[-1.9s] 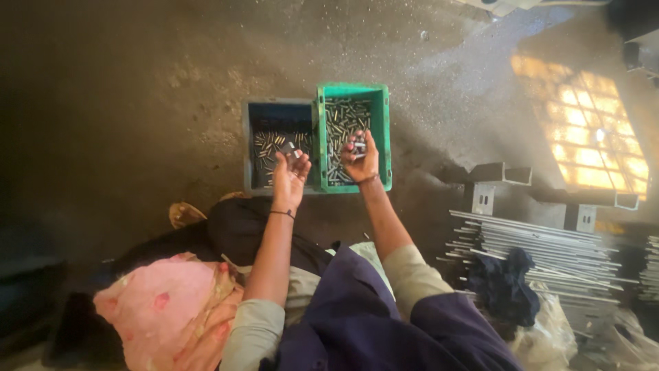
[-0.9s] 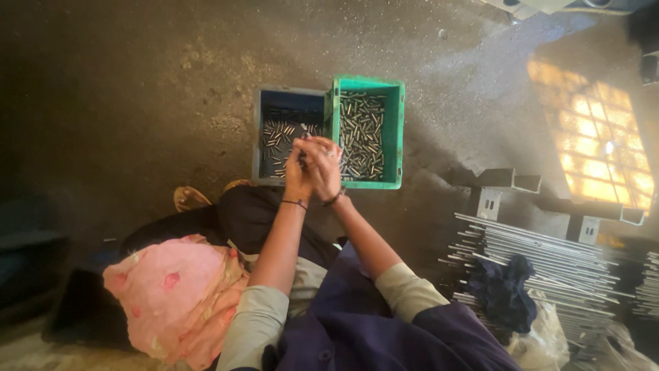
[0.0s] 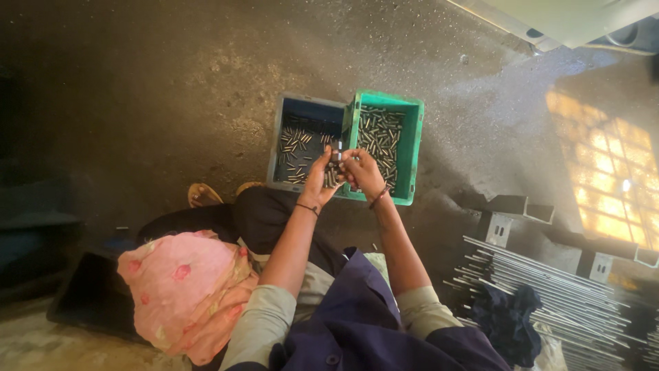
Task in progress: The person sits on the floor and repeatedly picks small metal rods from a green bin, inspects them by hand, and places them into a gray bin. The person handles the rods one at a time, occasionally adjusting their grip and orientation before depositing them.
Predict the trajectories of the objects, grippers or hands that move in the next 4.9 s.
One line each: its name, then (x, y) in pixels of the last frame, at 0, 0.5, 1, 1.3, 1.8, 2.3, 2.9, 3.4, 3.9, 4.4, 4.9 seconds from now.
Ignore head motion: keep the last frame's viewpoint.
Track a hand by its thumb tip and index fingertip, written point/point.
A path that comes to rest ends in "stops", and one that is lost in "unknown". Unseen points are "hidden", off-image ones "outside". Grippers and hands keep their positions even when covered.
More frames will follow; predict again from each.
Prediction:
slotted metal gauge block: (337, 150) (333, 153) (334, 155) (335, 156) (332, 151) (323, 150) (320, 146) (323, 148) (333, 149) (335, 151) (329, 149)
left hand: (326, 147)/(339, 154) (322, 146)/(336, 155) (323, 146)/(339, 154) (324, 148)/(341, 155) (320, 143)/(332, 155) (311, 144)/(323, 153) (309, 142)/(330, 148) (311, 143)/(329, 149) (322, 144)/(338, 148) (325, 143)/(344, 149) (318, 143)/(345, 141)
right hand: (343, 155)/(344, 155) (348, 152)/(347, 147) (346, 156)/(341, 151) (345, 157)/(342, 153) (348, 158)/(344, 155) (373, 148)/(368, 152) (329, 171)/(335, 157) (346, 156)/(345, 147) (343, 152)/(346, 141) (344, 154)/(339, 151) (342, 161)/(343, 149)

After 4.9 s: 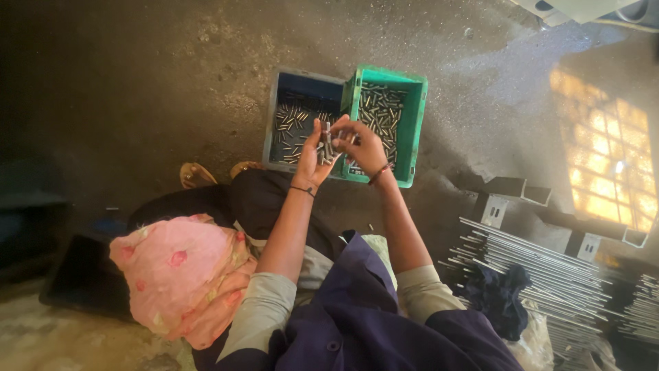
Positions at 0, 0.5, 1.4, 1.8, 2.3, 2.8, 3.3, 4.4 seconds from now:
slotted metal gauge block: (325, 130) (323, 131) (327, 131) (331, 134) (328, 132) (331, 133) (310, 127) (323, 130)
left hand: (314, 124)/(343, 122) (313, 124)/(341, 121) (316, 119)/(340, 126) (321, 122)/(350, 125) (318, 122)/(348, 123) (319, 124)/(347, 126) (297, 122)/(326, 113) (311, 119)/(338, 119)
right hand: (339, 143)/(340, 130) (346, 137)/(344, 122) (350, 128)/(341, 132) (337, 141)/(337, 136) (344, 136)/(337, 132) (343, 135)/(336, 134) (334, 140)/(335, 131) (335, 133)/(331, 129)

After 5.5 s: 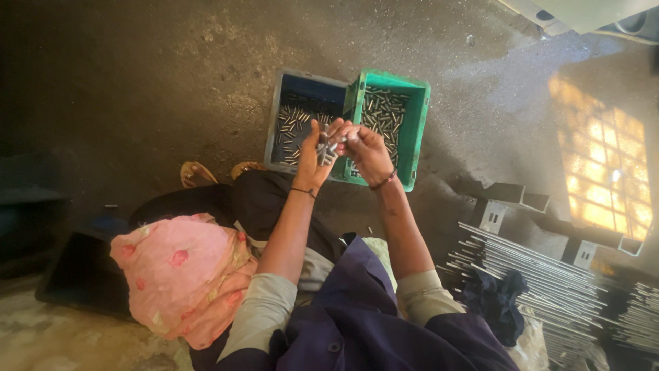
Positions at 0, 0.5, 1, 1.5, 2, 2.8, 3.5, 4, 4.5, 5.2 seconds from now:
right hand: (349, 132)/(342, 135) (347, 136)/(338, 132) (342, 133)/(334, 133) (333, 144)/(332, 143) (337, 137)/(336, 132) (348, 139)/(345, 137) (345, 137)/(345, 136) (343, 137)/(336, 133) (356, 126)/(346, 134) (348, 136)/(338, 132)

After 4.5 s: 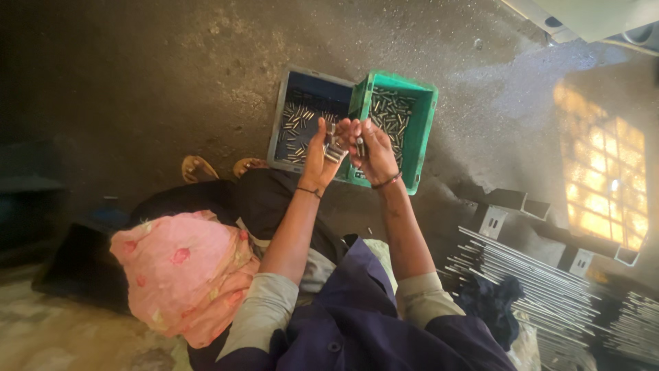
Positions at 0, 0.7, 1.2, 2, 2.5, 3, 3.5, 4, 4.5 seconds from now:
slotted metal gauge block: (331, 131) (333, 131) (336, 133) (315, 126) (320, 128) (329, 130) (330, 131) (310, 126) (330, 132)
handful of small metal rods: (335, 151) (335, 153) (336, 156) (321, 146) (326, 146) (330, 148) (331, 150) (317, 142) (327, 149)
left hand: (319, 120)/(347, 123) (323, 118)/(354, 118) (323, 123)/(350, 124) (299, 119)/(327, 113) (307, 118)/(334, 120) (315, 119)/(341, 119) (319, 120)/(345, 121) (293, 119)/(309, 122) (319, 117)/(345, 113)
right hand: (363, 124)/(353, 132) (354, 135)/(345, 130) (345, 138)/(341, 132) (324, 153)/(329, 140) (340, 141)/(338, 130) (345, 133)/(343, 125) (341, 139)/(339, 134) (348, 142)/(345, 134) (330, 144)/(336, 124)

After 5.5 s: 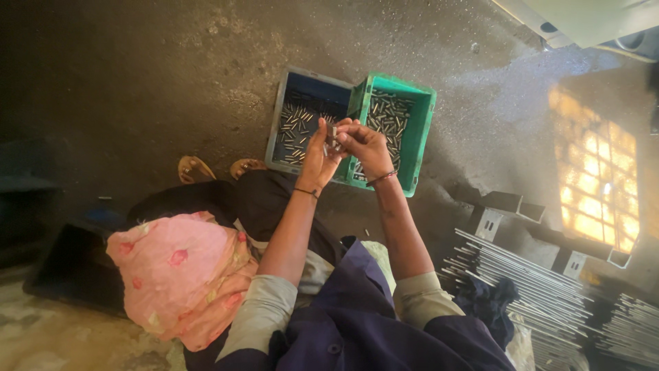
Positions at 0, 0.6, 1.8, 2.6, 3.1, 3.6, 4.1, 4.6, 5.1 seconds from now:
slotted metal gauge block: (332, 134) (331, 134) (321, 131) (321, 130) (326, 130) (326, 135) (326, 135) (326, 136) (307, 129)
left hand: (319, 120)/(346, 123) (317, 120)/(338, 123) (307, 121)/(325, 127) (307, 122)/(327, 124) (310, 120)/(335, 122) (315, 121)/(332, 130) (316, 121)/(336, 131) (315, 124)/(334, 132) (289, 122)/(305, 124)
right hand: (342, 135)/(338, 131) (347, 133)/(345, 125) (390, 140)/(387, 116) (410, 153)/(409, 140) (322, 151)/(329, 147) (338, 142)/(342, 133) (334, 143)/(334, 135) (336, 144)/(333, 136) (348, 145)/(359, 129)

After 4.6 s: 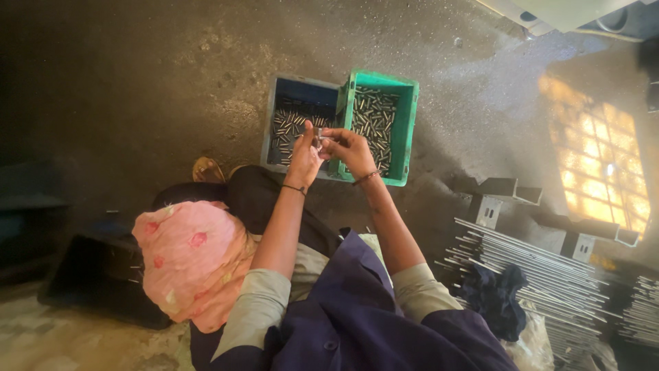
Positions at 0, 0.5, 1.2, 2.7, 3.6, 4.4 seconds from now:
slotted metal gauge block: (317, 136) (299, 131) (259, 105) (305, 127) (302, 107) (310, 105)
handful of small metal rods: hidden hidden hidden hidden (360, 146) (375, 146)
left hand: (305, 125)/(325, 131) (282, 125)/(297, 127) (238, 95)/(254, 95) (300, 115)/(306, 120) (292, 99)/(302, 104) (299, 98)/(308, 107)
right hand: (326, 142)/(324, 135) (341, 144)/(350, 128) (360, 179)/(362, 178) (341, 143)/(352, 123) (339, 145)/(350, 139) (382, 133)/(382, 133)

